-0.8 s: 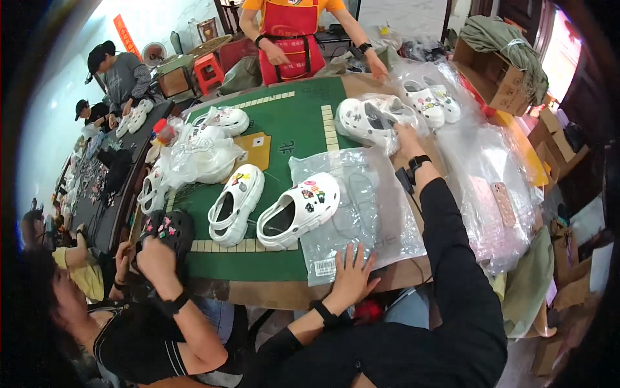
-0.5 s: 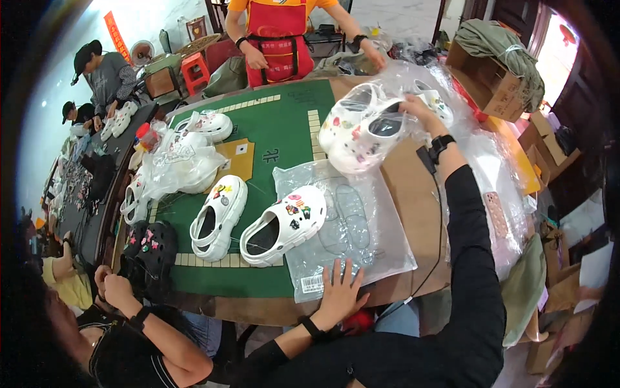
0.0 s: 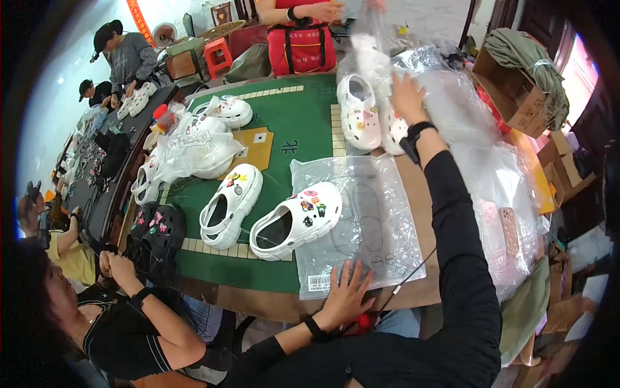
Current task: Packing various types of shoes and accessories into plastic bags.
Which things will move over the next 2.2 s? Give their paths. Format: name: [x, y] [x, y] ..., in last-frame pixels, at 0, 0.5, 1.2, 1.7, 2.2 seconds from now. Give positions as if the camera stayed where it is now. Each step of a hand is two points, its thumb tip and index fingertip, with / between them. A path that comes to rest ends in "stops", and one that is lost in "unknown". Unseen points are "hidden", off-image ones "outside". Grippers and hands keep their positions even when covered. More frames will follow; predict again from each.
white clog with pink and dark charms: [298, 219] [298, 219] [298, 219] [298, 219] [309, 205]
white clog with yellow charms: [232, 205] [232, 205] [232, 205] [232, 205] [258, 204]
left hand: [373, 299]/[371, 273] [370, 297]/[366, 272] [367, 295]/[363, 271] [265, 215]/[240, 192] [282, 207]/[282, 193]
right hand: [391, 94]/[394, 75] [353, 147]/[360, 119] [362, 255]/[350, 238] [354, 298]/[352, 274] [351, 300]/[352, 279]

